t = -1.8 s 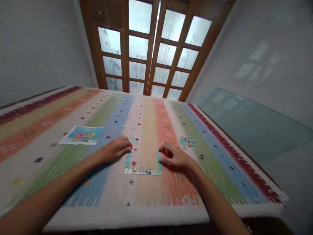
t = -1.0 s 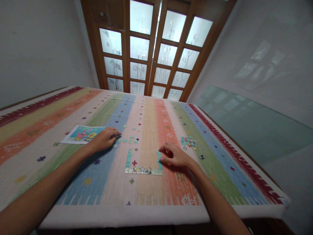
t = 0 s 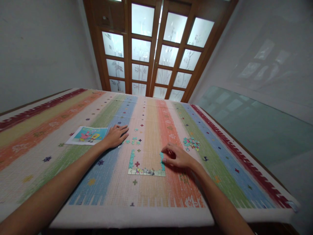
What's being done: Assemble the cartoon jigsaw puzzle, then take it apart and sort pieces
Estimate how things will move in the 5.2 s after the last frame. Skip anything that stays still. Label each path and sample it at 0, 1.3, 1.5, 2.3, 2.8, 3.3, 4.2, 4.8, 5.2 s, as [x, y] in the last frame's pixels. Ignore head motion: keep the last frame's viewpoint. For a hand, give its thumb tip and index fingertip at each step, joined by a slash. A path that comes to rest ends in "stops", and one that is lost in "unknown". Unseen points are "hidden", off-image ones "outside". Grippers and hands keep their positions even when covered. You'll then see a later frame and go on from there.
turquoise puzzle piece: [138, 143] [138, 143] [138, 143] [138, 149] [138, 149] [137, 149] [136, 150] stops
turquoise and yellow puzzle piece: [127, 129] hidden hidden [122, 135] stops
left hand: [127, 134]/[128, 130] [134, 143]/[137, 140] [137, 145]/[140, 142] [138, 149]/[137, 151] [137, 149]/[137, 151] [136, 148]/[135, 150] [135, 150]/[134, 151] [132, 143]/[133, 145] [118, 135]/[120, 135]

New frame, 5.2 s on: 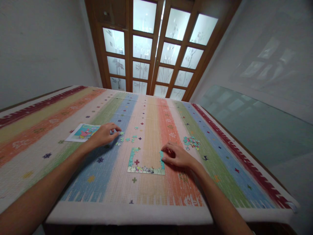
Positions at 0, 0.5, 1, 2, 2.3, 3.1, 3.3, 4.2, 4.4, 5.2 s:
turquoise patterned puzzle piece: [122, 140] [122, 140] [122, 140] [122, 141] [129, 142] [139, 149] stops
left hand: [118, 133]/[120, 133] [121, 141]/[122, 140] [126, 140]/[126, 138] [123, 141]/[121, 140] [129, 142]/[127, 142] [139, 149]/[140, 152] [140, 151]/[140, 152] [140, 154]/[138, 158] [137, 148]/[139, 149] [122, 134]/[121, 135]

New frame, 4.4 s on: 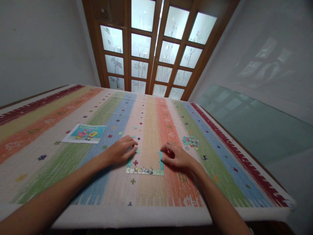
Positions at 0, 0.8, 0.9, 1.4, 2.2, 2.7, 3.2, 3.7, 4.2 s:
turquoise and yellow puzzle piece: [120, 133] [121, 133] [122, 135] [142, 151] stops
left hand: [136, 148]/[137, 149] [120, 135]/[119, 135] [121, 134]/[120, 134] [139, 151]/[140, 152] [137, 154]/[142, 154] [137, 154]/[142, 152] [143, 153]/[143, 153] [142, 152]/[141, 154] [140, 155]/[142, 153]

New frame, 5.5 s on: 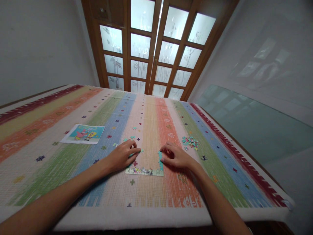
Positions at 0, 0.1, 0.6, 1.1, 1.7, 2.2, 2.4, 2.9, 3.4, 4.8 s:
pale turquoise puzzle piece: [115, 145] [115, 145] [115, 145] [116, 147] [142, 152] [140, 153] [141, 152] [142, 151] [141, 151] [144, 151]
left hand: [137, 154]/[141, 153] [138, 154]/[141, 154] [114, 147]/[118, 145] [115, 148]/[114, 147] [141, 153]/[144, 155] [136, 153]/[141, 155] stops
right hand: [162, 159]/[162, 155] [162, 159]/[161, 155] [162, 160]/[161, 155] [162, 159]/[161, 155] [161, 159]/[161, 155] [154, 157]/[152, 155] [144, 164]/[141, 160] [144, 165]/[141, 157] [143, 164]/[141, 157] [136, 133]/[134, 130]

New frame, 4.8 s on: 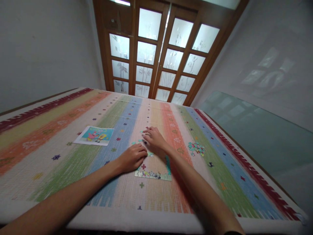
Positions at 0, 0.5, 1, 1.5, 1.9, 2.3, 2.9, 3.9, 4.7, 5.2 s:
turquoise and white puzzle piece: [143, 133] [145, 133] [158, 154] [154, 154] stops
turquoise puzzle piece: [139, 145] [139, 145] [139, 145] [139, 145] [139, 145] [139, 145] [139, 145] [140, 144] [160, 154] [158, 155]
left hand: [145, 156]/[147, 159] [144, 157]/[148, 158] [144, 156]/[148, 158] [144, 157]/[148, 159] [144, 157]/[148, 159] [138, 147]/[142, 147] [135, 146]/[136, 143] [139, 146]/[138, 146] [139, 146]/[142, 144] [130, 143]/[131, 143]
right hand: [143, 136]/[141, 134] [144, 136]/[144, 136] [158, 152]/[157, 152] [155, 155]/[154, 155] [154, 154]/[154, 156] [165, 145]/[162, 146] [168, 143]/[165, 146] [165, 146]/[163, 148] [161, 152]/[158, 151] [159, 156]/[157, 156]

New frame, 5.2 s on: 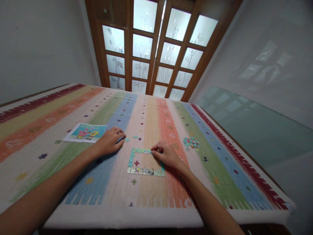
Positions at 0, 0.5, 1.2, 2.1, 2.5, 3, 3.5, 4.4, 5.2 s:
turquoise puzzle piece: [128, 140] [128, 140] [127, 142] [151, 151] [153, 152] stops
left hand: [124, 140]/[125, 139] [125, 142]/[126, 141] [127, 143]/[126, 143] [142, 154]/[145, 153] [146, 171]/[152, 161] [146, 172]/[153, 162] [146, 172]/[153, 162] [135, 145]/[137, 139] [135, 141]/[133, 142]
right hand: [154, 152]/[152, 152] [154, 151]/[152, 153] [152, 151]/[151, 152] [153, 150]/[150, 149] [156, 152]/[156, 153] [156, 151]/[155, 152] [156, 151]/[155, 153] [162, 142]/[161, 144] [156, 145]/[156, 147]

